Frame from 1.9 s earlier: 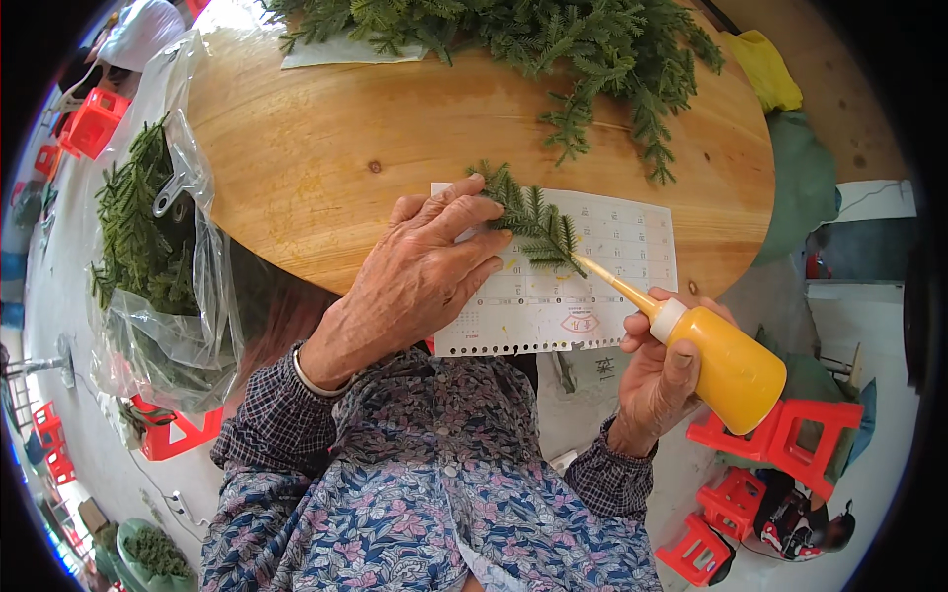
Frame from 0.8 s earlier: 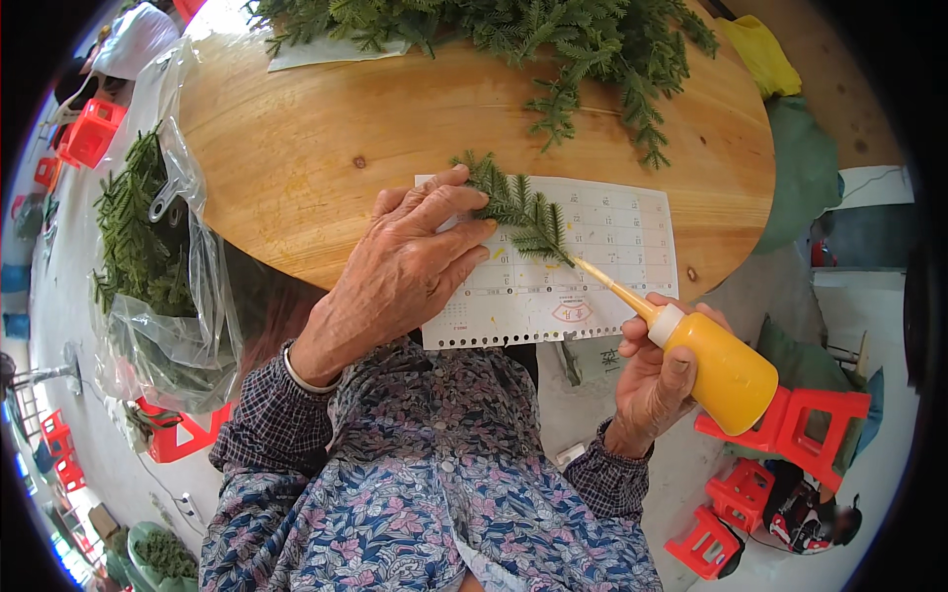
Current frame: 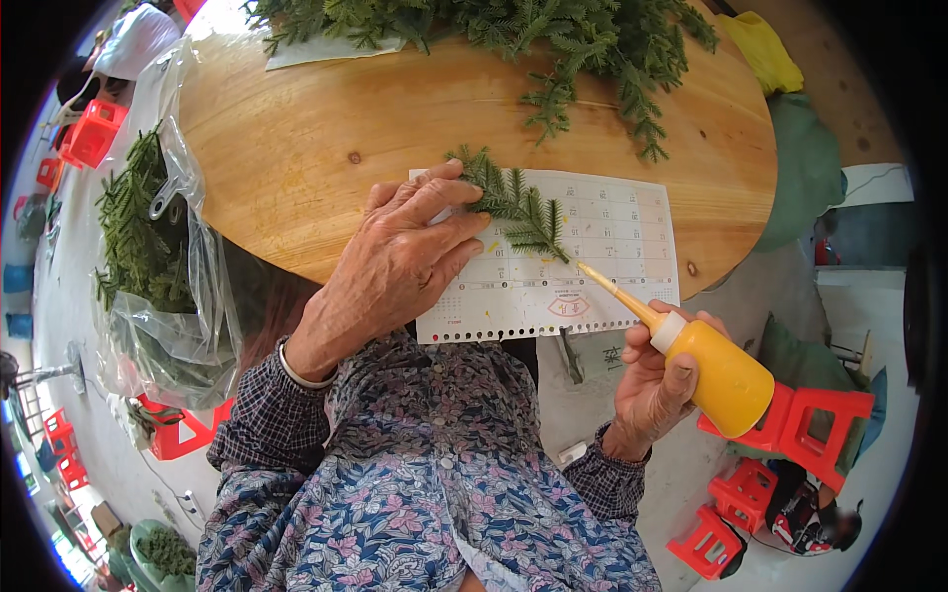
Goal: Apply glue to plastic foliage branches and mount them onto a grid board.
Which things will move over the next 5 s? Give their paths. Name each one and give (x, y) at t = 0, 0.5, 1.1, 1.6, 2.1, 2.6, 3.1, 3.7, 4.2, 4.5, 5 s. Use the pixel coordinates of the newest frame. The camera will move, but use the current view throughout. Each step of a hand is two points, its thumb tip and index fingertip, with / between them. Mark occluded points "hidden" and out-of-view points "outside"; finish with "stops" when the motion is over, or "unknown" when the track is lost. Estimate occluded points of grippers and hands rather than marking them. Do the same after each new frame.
yellow glue squeeze bottle: (713, 371) (756, 434) (647, 354) (609, 340) (577, 329) (523, 302) (539, 291) (543, 288) (552, 293) stops
green plastic fir sprig: (517, 206) (502, 215) (487, 224) (479, 220) (434, 219) (289, 217) hidden hidden hidden hidden hidden
green plastic fir sprig: hidden hidden hidden hidden hidden hidden hidden hidden (382, 195) (411, 227) (400, 239)
right hand: (690, 358)/(709, 313) (743, 424)/(756, 369) (627, 345)/(651, 306) unknown

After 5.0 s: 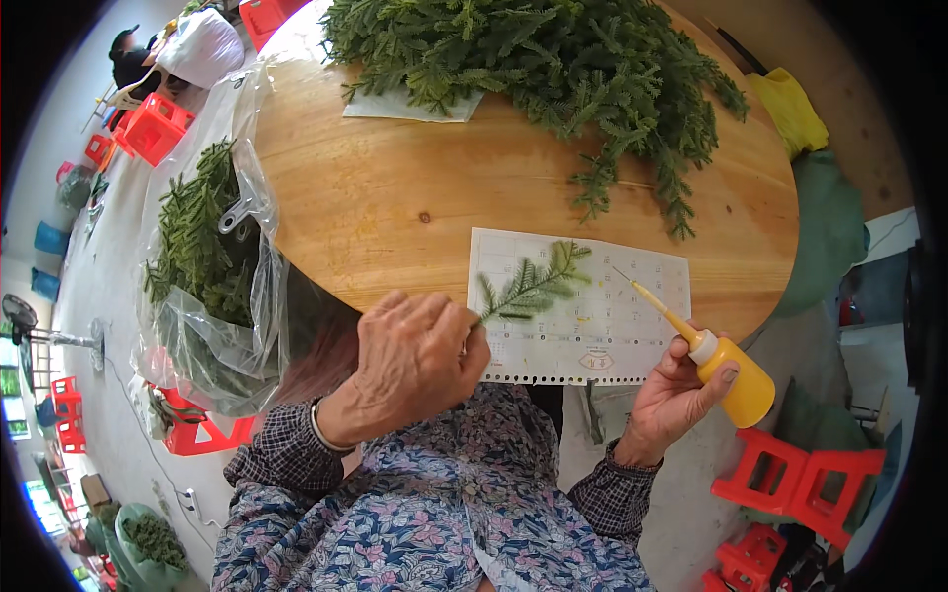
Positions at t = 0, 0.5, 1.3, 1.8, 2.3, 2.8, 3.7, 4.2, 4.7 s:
yellow glue squeeze bottle: (730, 376) (730, 375) (729, 379) (730, 380) (734, 388) (720, 375) (682, 360) (674, 371) (677, 378)
green plastic fir sprig: (533, 284) (509, 277) (568, 309) (569, 316) (569, 310) (567, 308) (558, 306) stops
left hand: (460, 319)/(457, 324) (513, 345)/(509, 343) (544, 330)/(553, 309) (552, 332)/(560, 303) (553, 331)/(559, 287) (547, 335)/(550, 283) (541, 333)/(545, 278) unknown
right hand: (733, 370)/(722, 331) (732, 369)/(721, 330) (734, 374)/(721, 334) (733, 374)/(720, 334) (731, 385)/(729, 334) (695, 359)/(717, 313) (626, 334)/(676, 301) (627, 343)/(668, 309) (630, 351)/(673, 317)

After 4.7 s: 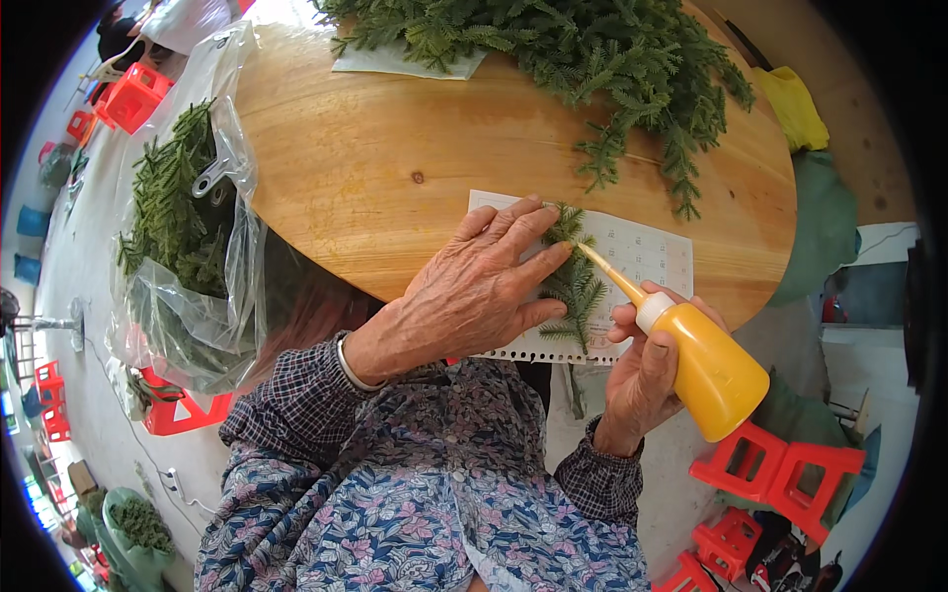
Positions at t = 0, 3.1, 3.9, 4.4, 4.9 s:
yellow glue squeeze bottle: (702, 363) (702, 407) (701, 421) (698, 437) (698, 450)
left hand: (550, 307)/(555, 252) (551, 308)/(544, 272) unknown
right hand: (661, 332)/(696, 299) (651, 373)/(700, 337) (643, 383)/(700, 352) (648, 401)/(696, 365) (649, 417)/(695, 378)

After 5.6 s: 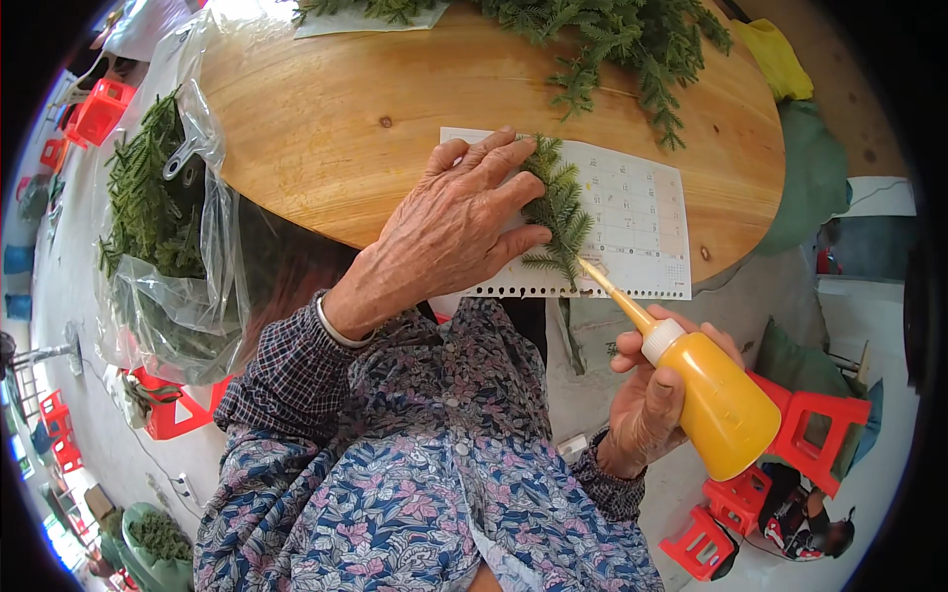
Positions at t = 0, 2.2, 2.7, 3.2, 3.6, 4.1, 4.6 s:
yellow glue squeeze bottle: (711, 397) (697, 432) (698, 433) (723, 268) (614, 156) (669, 157) (696, 188)
green plastic fir sprig: hidden (558, 218) (557, 218) (492, 169) (178, 131) hidden hidden
green plastic fir sprig: (576, 83) (576, 83) (576, 83) (576, 83) (576, 83) (576, 83) (571, 61)
white calendar grid sheet: (563, 218) (563, 218) (563, 218) (563, 218) (563, 218) (563, 218) (564, 149)
right hand: (662, 374)/(717, 327) (670, 421)/(703, 369) (684, 429)/(701, 371) (716, 247)/(696, 209) (583, 116)/(567, 104) (654, 136)/(658, 125) (691, 166)/(678, 152)

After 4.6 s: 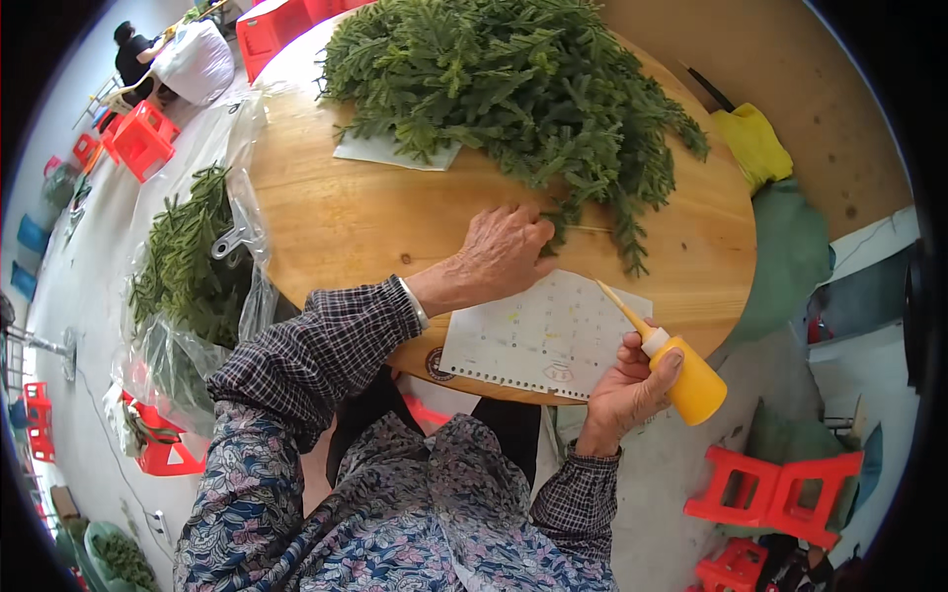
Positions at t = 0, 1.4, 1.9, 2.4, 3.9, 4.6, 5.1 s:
green plastic fir sprig: (560, 222) (522, 295) (525, 288) (495, 295) stops
left hand: (545, 251)/(531, 246) (510, 314)/(510, 291) (508, 330)/(510, 305) (475, 354)/(477, 346) (481, 320)/(484, 309) (479, 314)/(477, 297) (481, 321)/(484, 304)

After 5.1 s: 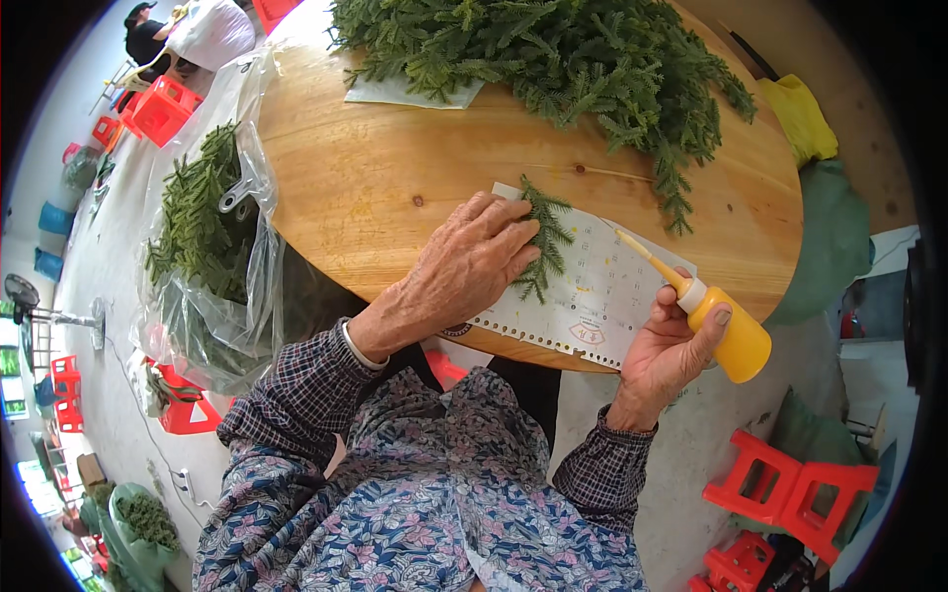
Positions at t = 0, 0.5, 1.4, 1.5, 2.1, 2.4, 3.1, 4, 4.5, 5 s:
yellow glue squeeze bottle: (726, 329) (728, 331) (725, 335) (724, 335) (725, 333) (723, 330) (699, 329) (651, 327) (644, 331) (644, 336)
green plastic fir sprig: (542, 235) (543, 238) (530, 268) (529, 276) (541, 272) (540, 278) (534, 270) (525, 266) stops
left hand: (529, 253)/(532, 235) (520, 190)/(539, 183) (531, 294)/(523, 282) (521, 274)/(513, 262) (524, 280)/(524, 264) (522, 282)/(525, 254) (519, 278)/(523, 239) (510, 273)/(513, 238) stops
right hand: (728, 311)/(709, 285) (731, 310)/(711, 285) (731, 317)/(711, 290) (731, 319)/(710, 290) (728, 314)/(708, 289) (725, 312)/(705, 285) (662, 294)/(687, 262) (582, 279)/(636, 247) (563, 287)/(628, 256) (559, 291)/(626, 263)

